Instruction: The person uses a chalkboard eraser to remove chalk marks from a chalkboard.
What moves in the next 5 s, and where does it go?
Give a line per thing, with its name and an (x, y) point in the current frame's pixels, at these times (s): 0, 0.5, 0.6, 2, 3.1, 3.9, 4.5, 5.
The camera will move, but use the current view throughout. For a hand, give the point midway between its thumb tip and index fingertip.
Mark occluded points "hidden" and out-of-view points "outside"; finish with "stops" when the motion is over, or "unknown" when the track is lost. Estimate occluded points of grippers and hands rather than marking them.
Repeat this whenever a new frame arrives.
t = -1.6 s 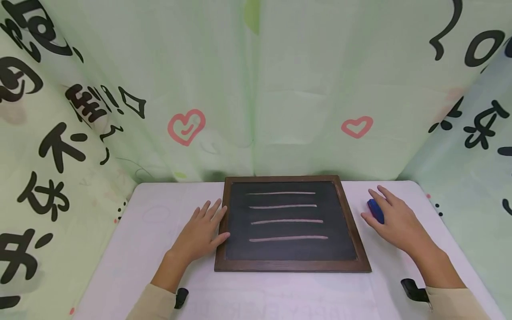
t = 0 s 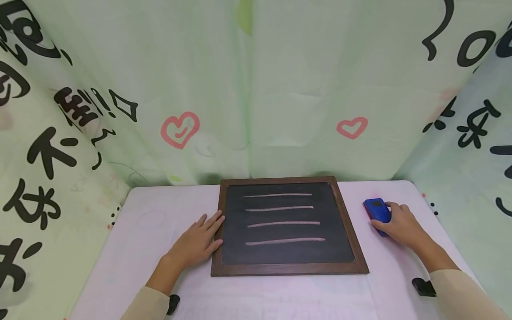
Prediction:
blue chalkboard eraser: (380, 216) (380, 216) (380, 216) (356, 189) (326, 190) (312, 190) (304, 190) (289, 190)
right hand: (384, 213) (386, 214) (386, 213) (362, 190) (334, 188) (320, 187) (312, 188) (297, 188)

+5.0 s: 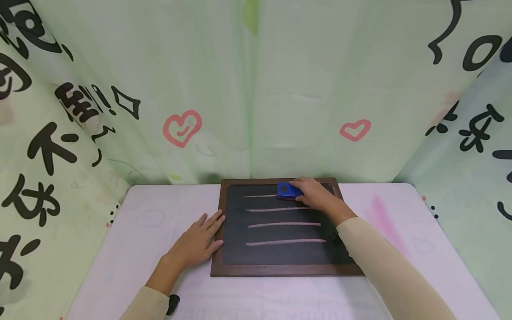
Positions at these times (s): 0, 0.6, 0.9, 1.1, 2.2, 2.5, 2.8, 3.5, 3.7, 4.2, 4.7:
blue chalkboard eraser: (291, 191) (263, 191) (251, 191) (243, 192) (272, 191) (286, 190) (301, 190) (315, 189) (314, 190) (297, 191) (274, 191)
right hand: (298, 189) (270, 190) (258, 190) (250, 191) (279, 190) (294, 190) (309, 189) (322, 189) (321, 189) (305, 190) (283, 190)

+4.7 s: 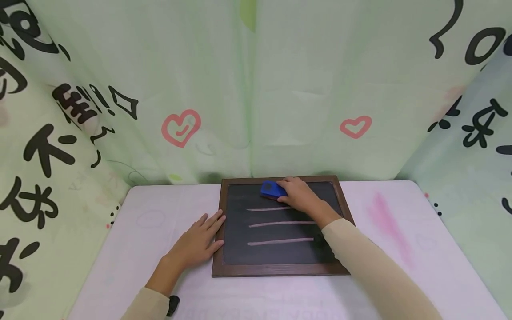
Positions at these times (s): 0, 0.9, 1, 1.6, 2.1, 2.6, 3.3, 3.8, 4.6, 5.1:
blue chalkboard eraser: (275, 190) (240, 192) (241, 192) (247, 197) (273, 192) (300, 190) (316, 191) (317, 195) (303, 200) (282, 200)
right hand: (283, 190) (249, 191) (249, 192) (257, 195) (282, 191) (308, 189) (324, 191) (325, 197) (311, 201) (292, 201)

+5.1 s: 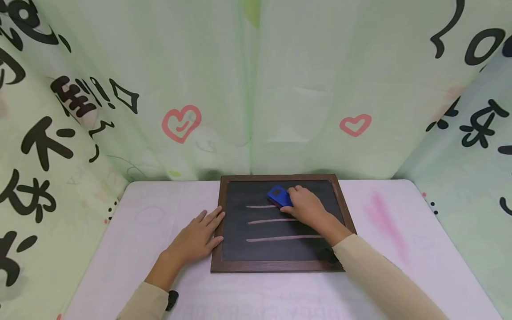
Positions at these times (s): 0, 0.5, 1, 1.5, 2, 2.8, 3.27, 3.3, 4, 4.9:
blue chalkboard eraser: (282, 198) (255, 197) (241, 202) (241, 206) (255, 208) (307, 204) (319, 204) (319, 204) (293, 203) (245, 199)
right hand: (291, 200) (266, 199) (252, 202) (251, 205) (265, 205) (314, 202) (327, 203) (327, 203) (302, 203) (255, 199)

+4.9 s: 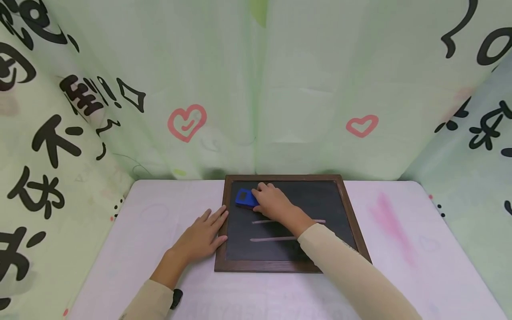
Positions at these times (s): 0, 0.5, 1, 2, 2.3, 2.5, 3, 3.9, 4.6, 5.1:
blue chalkboard eraser: (250, 199) (242, 208) (250, 208) (309, 204) (322, 205) (324, 206) (324, 211) (306, 214) (272, 214) (248, 215)
right hand: (259, 198) (253, 207) (260, 207) (317, 203) (330, 205) (332, 206) (332, 212) (316, 215) (281, 214) (258, 214)

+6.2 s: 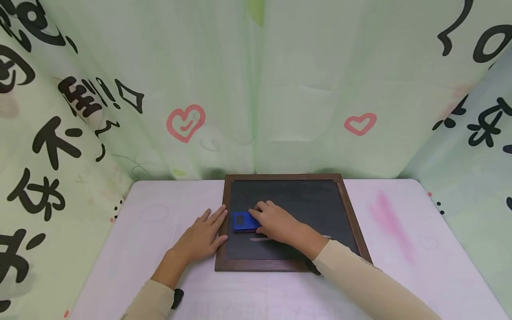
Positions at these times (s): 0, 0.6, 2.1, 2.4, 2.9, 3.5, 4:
blue chalkboard eraser: (248, 221) (283, 216) (305, 214) (285, 212) (252, 209) (242, 215) (257, 217)
right hand: (259, 219) (293, 214) (314, 213) (295, 212) (262, 207) (253, 214) (267, 215)

